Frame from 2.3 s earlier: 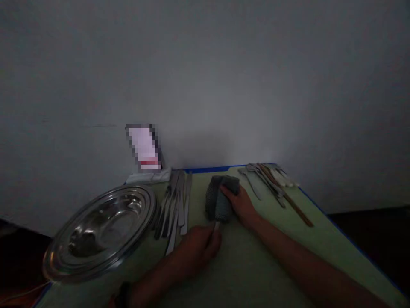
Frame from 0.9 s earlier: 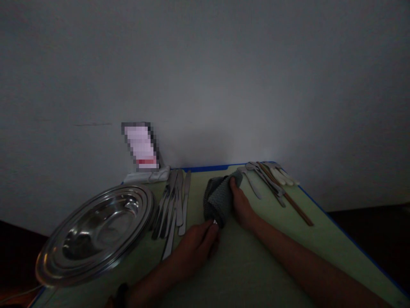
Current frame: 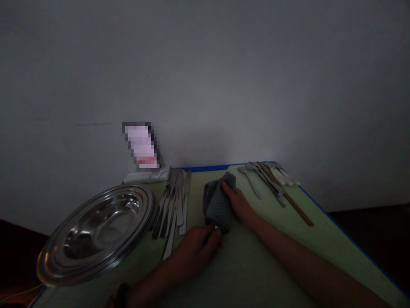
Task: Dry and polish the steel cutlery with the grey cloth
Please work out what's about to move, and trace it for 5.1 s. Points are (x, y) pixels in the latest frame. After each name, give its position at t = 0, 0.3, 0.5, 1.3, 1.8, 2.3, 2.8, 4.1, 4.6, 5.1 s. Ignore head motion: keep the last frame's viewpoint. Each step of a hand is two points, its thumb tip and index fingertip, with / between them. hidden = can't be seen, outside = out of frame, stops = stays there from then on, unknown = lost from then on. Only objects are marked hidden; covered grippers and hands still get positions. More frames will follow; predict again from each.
grey cloth: (218, 202) (218, 202) (217, 204) (213, 196) (215, 195) (216, 194) (218, 194) (230, 233) (235, 222) (236, 220)
steel spoon: (216, 228) (216, 226) (215, 229) (207, 232) (206, 214) (206, 215) hidden (198, 213) (203, 209) (199, 205)
left hand: (221, 231)/(218, 250) (221, 231)/(218, 250) (220, 231)/(220, 250) (212, 218)/(211, 239) (208, 209)/(210, 228) (205, 211)/(212, 225) (217, 219)/(218, 230) (195, 198)/(201, 205) (195, 208)/(195, 206) (194, 202)/(192, 203)
right hand: (222, 183)/(216, 192) (222, 182)/(216, 193) (221, 182)/(216, 192) (221, 186)/(220, 182) (225, 179)/(221, 180) (224, 181)/(221, 181) (228, 174)/(219, 180) (207, 223)/(217, 226) (213, 210)/(215, 213) (216, 209)/(223, 216)

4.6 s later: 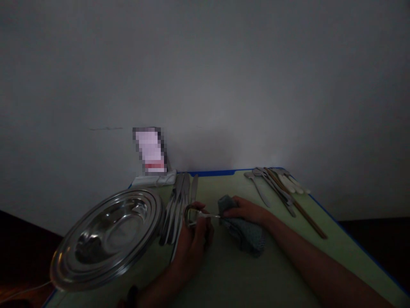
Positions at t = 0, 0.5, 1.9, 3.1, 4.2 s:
grey cloth: (243, 229) (244, 228) (236, 220) (230, 228) (230, 228)
steel spoon: (211, 216) (208, 210) (206, 170) (222, 175) (257, 183)
left hand: (205, 215)/(204, 212) (203, 208)/(201, 209) (211, 176)/(214, 176) (225, 177)/(224, 181) unknown
right hand: (222, 216)/(223, 219) (225, 215)/(232, 222) (224, 198)/(232, 210) (230, 182)/(219, 193) (262, 187)/(262, 190)

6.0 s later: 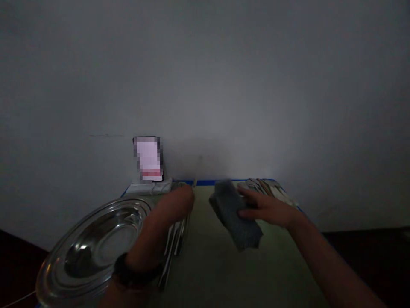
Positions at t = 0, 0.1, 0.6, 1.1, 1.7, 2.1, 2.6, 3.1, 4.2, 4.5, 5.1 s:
grey cloth: (234, 215) (239, 195) (229, 170) (232, 167) (225, 168) (228, 166) (250, 164) (227, 168) (227, 164) (244, 157) (235, 169)
steel table knife: (195, 182) (194, 178) (192, 165) (203, 170) (213, 187) (220, 189) (225, 192) (210, 181) (208, 182) (217, 183) (221, 201)
left hand: (193, 192)/(192, 198) (194, 184)/(193, 191) (192, 169)/(193, 173) (205, 175)/(203, 179) (223, 190)/(218, 200) (227, 194)/(224, 201) (226, 196)/(224, 214) (216, 186)/(212, 196) (215, 184)/(208, 195) (216, 191)/(209, 201) (214, 211)/(209, 221)
right hand: (239, 214)/(227, 198) (246, 192)/(235, 182) (251, 154)/(233, 152) (240, 155)/(231, 145) (230, 162)/(225, 158) (229, 165)/(226, 166) (243, 155)/(245, 152) (227, 164)/(224, 166) (232, 161)/(224, 160) (248, 154)/(243, 150) (243, 161)/(236, 165)

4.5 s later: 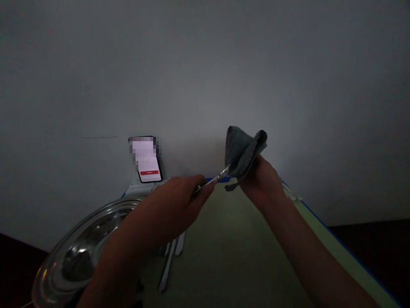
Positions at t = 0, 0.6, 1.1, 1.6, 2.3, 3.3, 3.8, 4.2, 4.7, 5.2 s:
grey cloth: (243, 152) (233, 165) (219, 168) (223, 167) (241, 165) (225, 167) (243, 172) (232, 176) (231, 177) (221, 183)
steel table knife: (215, 180) (220, 198) (208, 189) (212, 189) (219, 197) (216, 190) (233, 197) (225, 202) (222, 204) (218, 202)
left hand: (214, 188)/(208, 198) (212, 209)/(208, 220) (208, 196)/(203, 210) (210, 195)/(205, 207) (215, 213)/(204, 234) (217, 199)/(212, 213) (236, 208)/(237, 216) (222, 227)/(227, 231) (218, 222)/(223, 229) (217, 221)/(222, 229)
right hand: (246, 149)/(240, 145) (242, 157)/(234, 160) (225, 161)/(219, 163) (232, 161)/(223, 165) (245, 155)/(243, 157) (234, 158)/(226, 160) (247, 157)/(244, 156) (242, 151)/(230, 158) (240, 156)/(230, 157) (230, 159)/(221, 163)

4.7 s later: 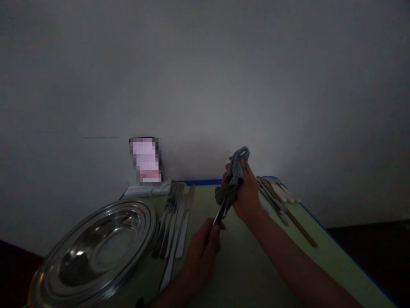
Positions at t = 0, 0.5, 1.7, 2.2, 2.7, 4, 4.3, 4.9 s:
grey cloth: (233, 178) (222, 183) (236, 176) (235, 178) (227, 183) (237, 171) (211, 186) (224, 179)
left hand: (219, 224)/(224, 231) (218, 222)/(224, 230) (225, 230)/(225, 254) (222, 232)/(224, 255) (219, 229)/(220, 252) (218, 223)/(216, 259) (216, 220)/(216, 250) (224, 228)/(230, 234)
right hand: (242, 157)/(232, 158) (232, 160)/(222, 164) (243, 155)/(230, 162) (241, 155)/(230, 162) (236, 159)/(223, 163) (253, 151)/(238, 152) (219, 167)/(211, 174) (232, 156)/(221, 162)

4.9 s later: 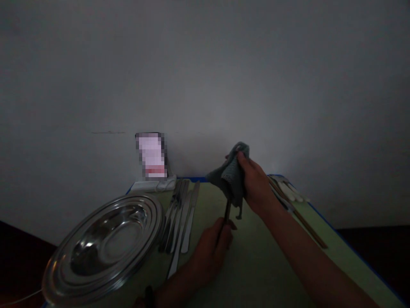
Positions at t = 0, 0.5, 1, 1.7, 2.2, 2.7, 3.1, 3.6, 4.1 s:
grey cloth: (231, 175) (237, 170) (213, 190) (245, 172) (261, 166) (215, 191) (217, 187) (220, 183) (208, 192)
steel table knife: (229, 201) (232, 197) (218, 195) (234, 200) (242, 196) (218, 185) (222, 188) (227, 191) (219, 178)
left hand: (230, 225)/(235, 231) (226, 218)/(229, 242) (219, 211)/(223, 232) (226, 221)/(233, 231) (226, 220)/(224, 241) (218, 214)/(219, 238) (220, 213)/(221, 240) (222, 226)/(226, 244) (213, 206)/(214, 227)
right hand: (239, 152)/(228, 158) (248, 151)/(235, 154) (220, 168)/(215, 179) (258, 147)/(244, 153) (279, 142)/(265, 147) (215, 170)/(218, 187) (220, 166)/(219, 180) (231, 160)/(223, 170) (215, 174)/(210, 184)

